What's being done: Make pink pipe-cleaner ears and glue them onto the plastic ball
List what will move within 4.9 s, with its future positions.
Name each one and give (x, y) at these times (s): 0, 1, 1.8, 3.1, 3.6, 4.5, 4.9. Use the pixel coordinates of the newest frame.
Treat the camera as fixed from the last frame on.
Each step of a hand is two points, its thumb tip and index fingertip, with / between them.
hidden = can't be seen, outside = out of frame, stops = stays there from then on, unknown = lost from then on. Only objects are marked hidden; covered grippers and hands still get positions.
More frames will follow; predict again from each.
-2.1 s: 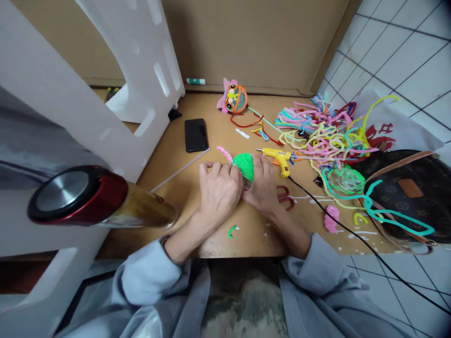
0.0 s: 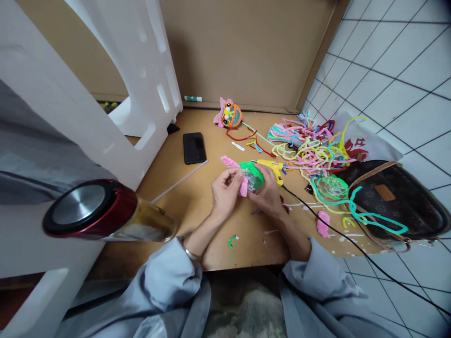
plastic ball wrapped in green pipe cleaner: (252, 177) (241, 181) (245, 181) stops
pink pipe-cleaner ear: (244, 187) (244, 173) (245, 174) (245, 177) (252, 168) stops
left hand: (245, 170)/(244, 176) (231, 164)/(238, 175) (244, 171)/(245, 178) (243, 171)/(243, 171) (253, 177)/(249, 172) stops
right hand: (241, 187)/(252, 165) (243, 175)/(245, 178) (247, 175)/(246, 179) (247, 177)/(249, 181) (251, 170)/(250, 167) (255, 168)/(253, 166) (253, 169)/(253, 170)

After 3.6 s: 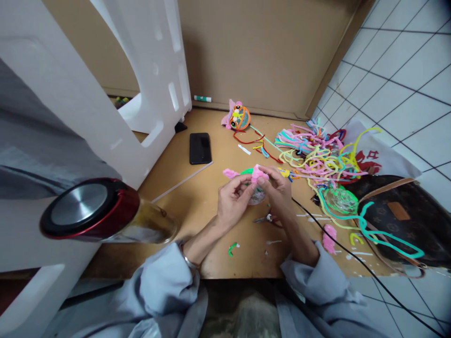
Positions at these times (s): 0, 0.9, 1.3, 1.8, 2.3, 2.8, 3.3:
plastic ball wrapped in green pipe cleaner: (253, 187) (252, 185) (253, 186) (252, 185) (250, 184) (245, 177) (235, 168)
pink pipe-cleaner ear: (259, 175) (263, 171) (260, 173) (261, 171) (263, 170) (281, 165) (276, 187)
left hand: (259, 185)/(255, 179) (255, 186)/(255, 179) (256, 187)/(254, 183) (254, 189)/(256, 186) (251, 184)/(230, 178) (251, 179)/(232, 168) (242, 171)/(221, 159)
right hand: (258, 177)/(256, 173) (261, 174)/(259, 172) (259, 176)/(259, 177) (260, 175)/(260, 176) (262, 173)/(261, 173) (280, 168)/(277, 167) (271, 190)/(272, 189)

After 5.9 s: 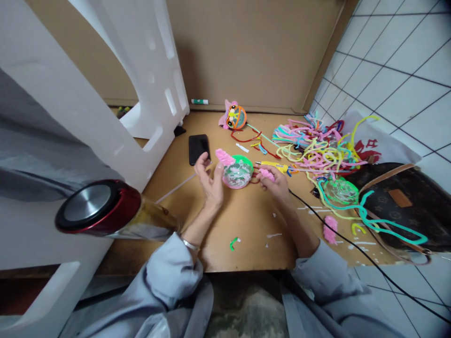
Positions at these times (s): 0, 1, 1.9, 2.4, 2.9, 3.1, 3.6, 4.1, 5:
pink pipe-cleaner ear: (267, 174) (274, 205) (357, 245) (355, 241) (353, 236) stops
pink pipe-cleaner ear with loop frame: (330, 230) (330, 230) (330, 230) (331, 225) (309, 265) (296, 248) (292, 237) (293, 246) (268, 203)
short pink pipe cleaner: hidden hidden hidden hidden hidden hidden hidden (357, 277) (330, 236)
left hand: (220, 164)/(207, 154) (268, 196)/(264, 204) (273, 209)/(278, 210) (274, 212)/(279, 214) (300, 265)/(298, 246) (304, 268)/(299, 246) (295, 239)/(294, 232) (298, 253)/(292, 235) (273, 203)/(265, 200)
right hand: (259, 176)/(258, 168) (267, 202)/(268, 213) (357, 253)/(355, 242) (328, 227)/(328, 225) (315, 261)/(307, 260) (297, 254)/(292, 254) (310, 254)/(302, 257) (337, 251)/(332, 250) (351, 250)/(341, 240)

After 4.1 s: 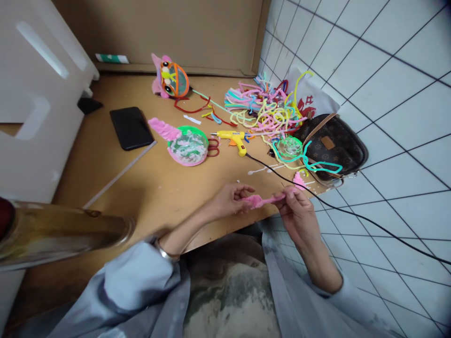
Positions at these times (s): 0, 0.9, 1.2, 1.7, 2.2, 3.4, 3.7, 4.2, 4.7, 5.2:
pink pipe-cleaner ear with loop frame: (254, 201) (227, 169) (240, 173) (237, 167) (209, 148) (222, 159) (225, 162) (224, 169) (233, 170) (234, 170)
left hand: (261, 205)/(256, 194) (233, 169)/(226, 168) (241, 179)/(237, 169) (233, 172)/(233, 174) (202, 150)/(200, 146) (221, 159)/(225, 166) (219, 157)/(222, 172) (222, 156)/(227, 165) (224, 159)/(226, 167) (236, 168)/(237, 174)
right hand: (288, 193)/(285, 194) (299, 191)/(293, 186) (282, 190)/(275, 179) (253, 188)/(249, 183) (220, 135)/(224, 151) (220, 159)/(226, 167) (227, 163)/(231, 169) (233, 174)/(234, 173) (240, 173)/(244, 172) (242, 176)/(242, 174)

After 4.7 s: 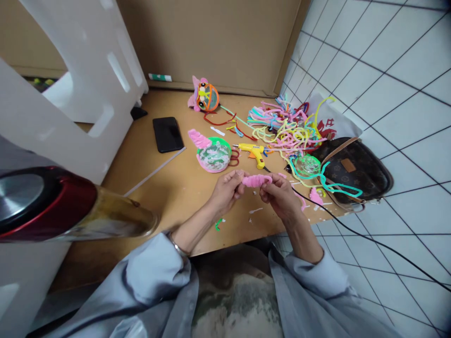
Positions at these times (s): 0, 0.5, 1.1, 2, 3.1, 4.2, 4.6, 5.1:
pink pipe-cleaner ear with loop frame: (256, 181) (257, 181) (260, 191) (257, 187) (257, 188) (256, 182) (268, 194) (268, 206)
long pink pipe cleaner: hidden hidden hidden (256, 202) (262, 203) (277, 211) (276, 207) (307, 196)
left hand: (247, 170)/(247, 178) (257, 179)/(256, 185) (263, 188)/(257, 193) (259, 183)/(253, 193) (258, 180)/(255, 190) (259, 182)/(255, 190) (265, 197)/(270, 186) (273, 213)/(268, 211)
right hand: (260, 185)/(263, 184) (263, 188)/(261, 185) (258, 193)/(258, 193) (261, 210)/(254, 215) (262, 211)/(253, 212) (299, 210)/(284, 227) (272, 215)/(267, 191) (290, 204)/(291, 198)

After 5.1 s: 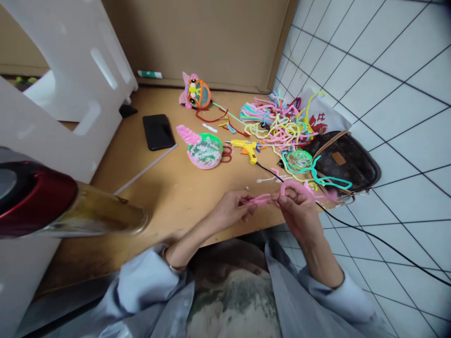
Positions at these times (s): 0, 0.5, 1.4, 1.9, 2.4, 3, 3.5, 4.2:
pink pipe-cleaner ear with loop frame: (259, 200) (264, 204) (244, 189) (222, 169) (227, 173) (242, 171) stops
long pink pipe cleaner: (296, 188) (245, 224) (304, 214) (290, 225) (267, 216) (278, 197) (272, 205) (279, 193)
left hand: (264, 206)/(259, 204) (260, 203)/(262, 197) (248, 196)/(246, 197) (229, 174)/(223, 175) (238, 183)/(230, 180) (246, 170)/(240, 173) (244, 175)/(239, 174) (246, 178)/(239, 176)
right hand: (279, 196)/(280, 190) (267, 217)/(253, 218) (300, 216)/(296, 243) (297, 217)/(278, 236) (272, 217)/(256, 213) (280, 198)/(268, 188) (276, 208)/(263, 199) (285, 196)/(282, 186)

